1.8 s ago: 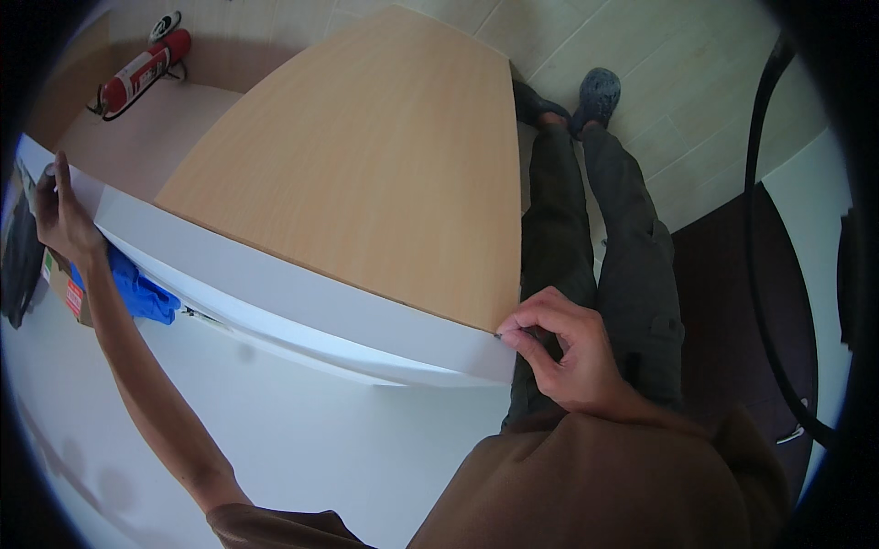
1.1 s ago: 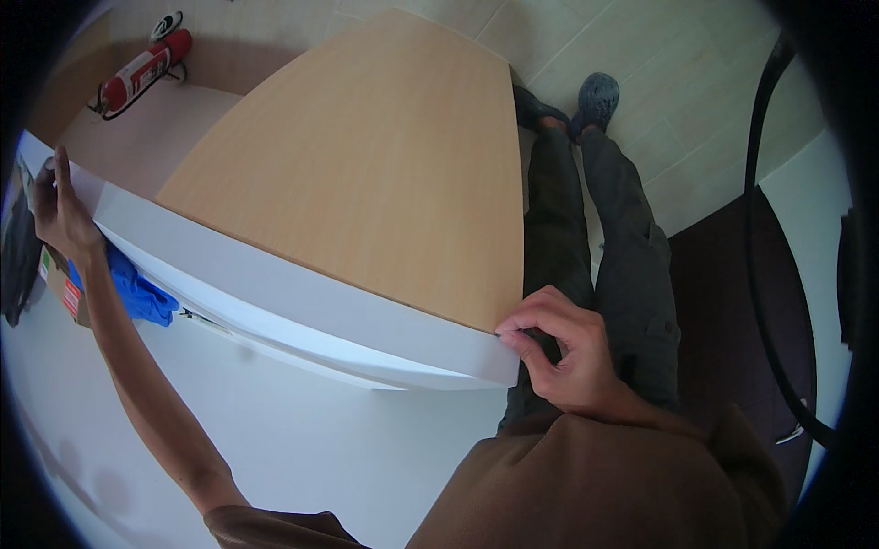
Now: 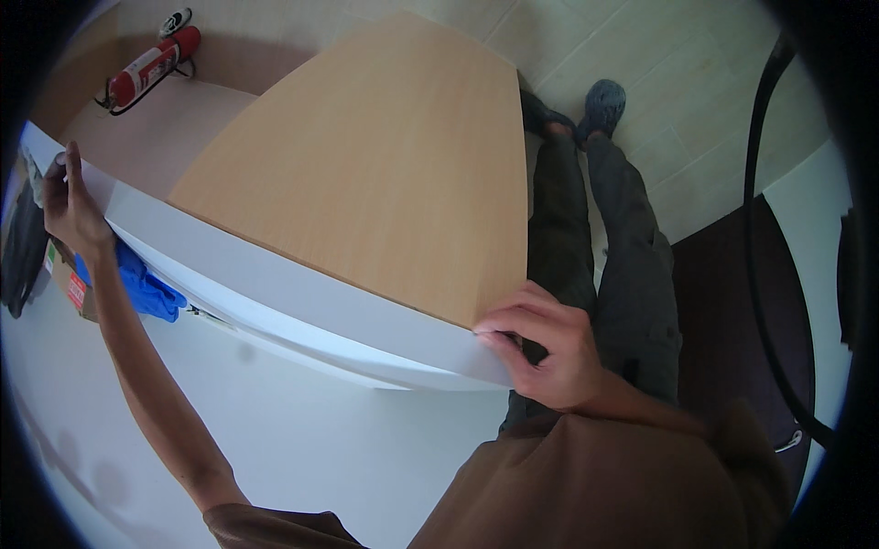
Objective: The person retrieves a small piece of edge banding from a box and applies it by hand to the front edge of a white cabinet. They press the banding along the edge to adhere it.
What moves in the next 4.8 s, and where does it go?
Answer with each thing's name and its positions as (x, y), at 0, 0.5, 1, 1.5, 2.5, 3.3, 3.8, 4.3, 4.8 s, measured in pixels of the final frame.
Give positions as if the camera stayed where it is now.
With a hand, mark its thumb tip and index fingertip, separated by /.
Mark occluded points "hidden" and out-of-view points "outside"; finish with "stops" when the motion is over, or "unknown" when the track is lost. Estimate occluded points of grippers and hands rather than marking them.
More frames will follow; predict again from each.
small white glue bottle: (62, 159) (64, 159) (65, 157) (70, 152) (89, 135) (91, 135) (90, 132) (80, 142) (70, 153)
small piece of sandpaper: (477, 334) (495, 341) (436, 317) (431, 312) (303, 229) (212, 185) (222, 183) (441, 296) (507, 337)
left hand: (77, 149)/(77, 150) (77, 148)/(78, 152) (79, 144)/(80, 150) (81, 139)/(82, 146) (101, 121)/(101, 131) (100, 119)/(101, 130) (101, 115)/(101, 125) (88, 126)/(92, 132) (81, 137)/(83, 148)
right hand: (497, 337)/(492, 331) (500, 340)/(495, 331) (460, 325)/(456, 319) (452, 316)/(448, 312) (305, 229)/(310, 224) (218, 185)/(226, 181) (222, 186)/(231, 183) (455, 299)/(453, 292) (510, 335)/(507, 331)

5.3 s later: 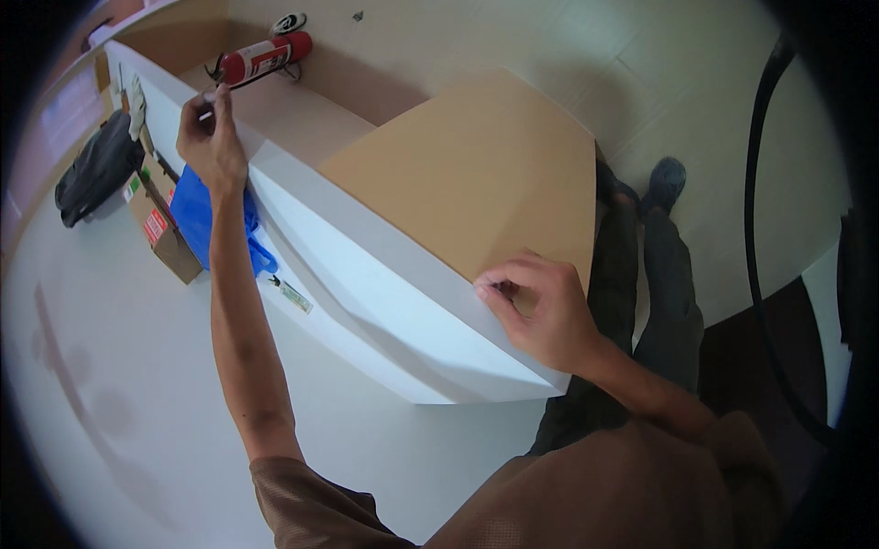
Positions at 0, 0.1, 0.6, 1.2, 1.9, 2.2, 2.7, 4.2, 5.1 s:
small white glue bottle: (210, 99) (213, 97) (219, 93) (202, 97) (222, 94) (224, 102) (199, 96) (175, 103) (189, 94)
small piece of sandpaper: (478, 285) (440, 254) (338, 175) (556, 354) (384, 199) (325, 155) (543, 343) (561, 364) (512, 321)
left hand: (223, 87)/(220, 97) (226, 85)/(224, 94) (233, 84)/(230, 90) (217, 87)/(212, 97) (229, 79)/(229, 86) (229, 78)/(233, 80) (214, 87)/(208, 97) (191, 96)/(191, 103) (204, 89)/(200, 96)
right hand: (486, 289)/(486, 285) (449, 257)/(450, 254) (350, 180)/(352, 182) (564, 358)/(561, 353) (392, 204)/(402, 205) (330, 159)/(340, 162) (552, 346)/(551, 341) (560, 364)/(562, 359) (521, 323)/(519, 321)

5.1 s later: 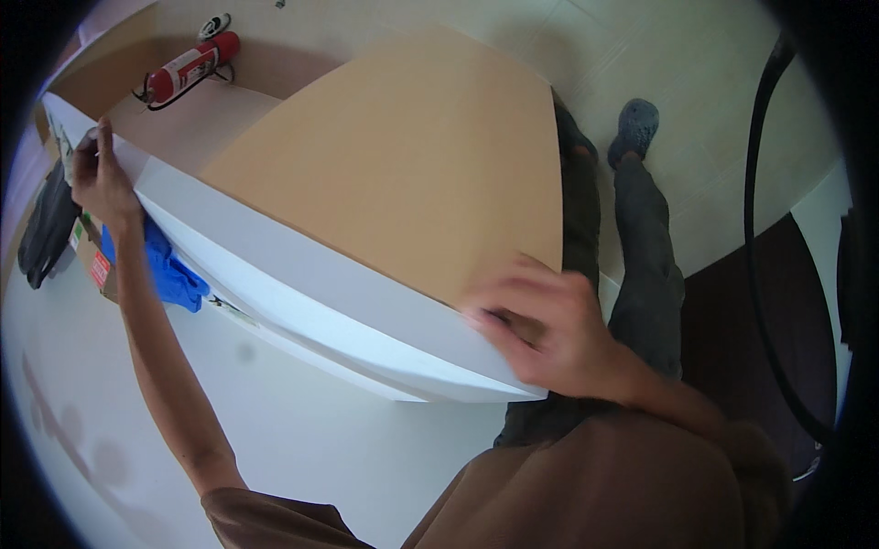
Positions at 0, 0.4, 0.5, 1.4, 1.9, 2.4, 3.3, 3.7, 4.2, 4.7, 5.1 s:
small white glue bottle: (93, 135) (93, 132) (100, 129) (111, 125) (109, 130) (115, 123) (113, 134) (117, 124) (116, 119) (113, 123) (107, 131)
small piece of sandpaper: (464, 313) (465, 307) (386, 267) (360, 237) (366, 250) (225, 175) (224, 185) (206, 167) (207, 159) (245, 181) (325, 229)
left hand: (104, 125)/(106, 132) (107, 119)/(110, 124) (110, 120)/(111, 125) (120, 110)/(126, 117) (120, 114)/(125, 122) (123, 109)/(128, 117) (122, 118)/(126, 130) (125, 111)/(130, 120) (125, 104)/(129, 112) (121, 109)/(126, 116) (118, 116)/(122, 126)
right hand: (477, 314)/(474, 311) (475, 304)/(472, 302) (423, 281)/(418, 277) (377, 244)/(375, 238) (364, 243)/(366, 240) (249, 184)/(256, 188) (235, 189)/(239, 192) (214, 168)/(221, 171) (215, 158)/(221, 161) (255, 186)/(264, 184) (351, 243)/(354, 246)

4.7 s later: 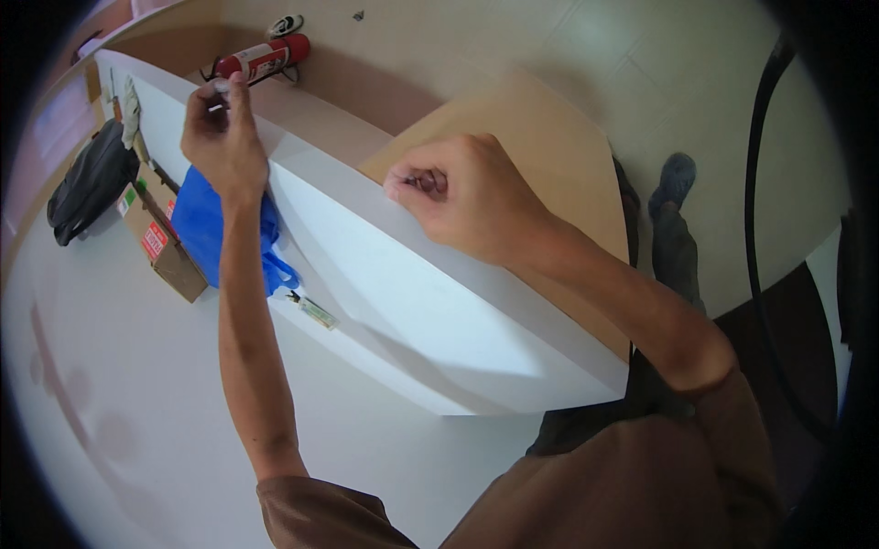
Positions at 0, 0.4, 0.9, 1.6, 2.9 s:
small white glue bottle: (222, 88) (210, 94) (192, 106) (236, 112) hidden
small piece of sandpaper: (389, 187) (469, 246) (619, 388) (743, 313) hidden
left hand: (239, 75)/(237, 86) (228, 83)/(226, 95) (208, 97)/(207, 109) (252, 98)/(246, 102) unknown
right hand: (401, 194)/(406, 195) (492, 261)/(492, 264) (622, 389)/(624, 383) (745, 313)/(742, 311) unknown

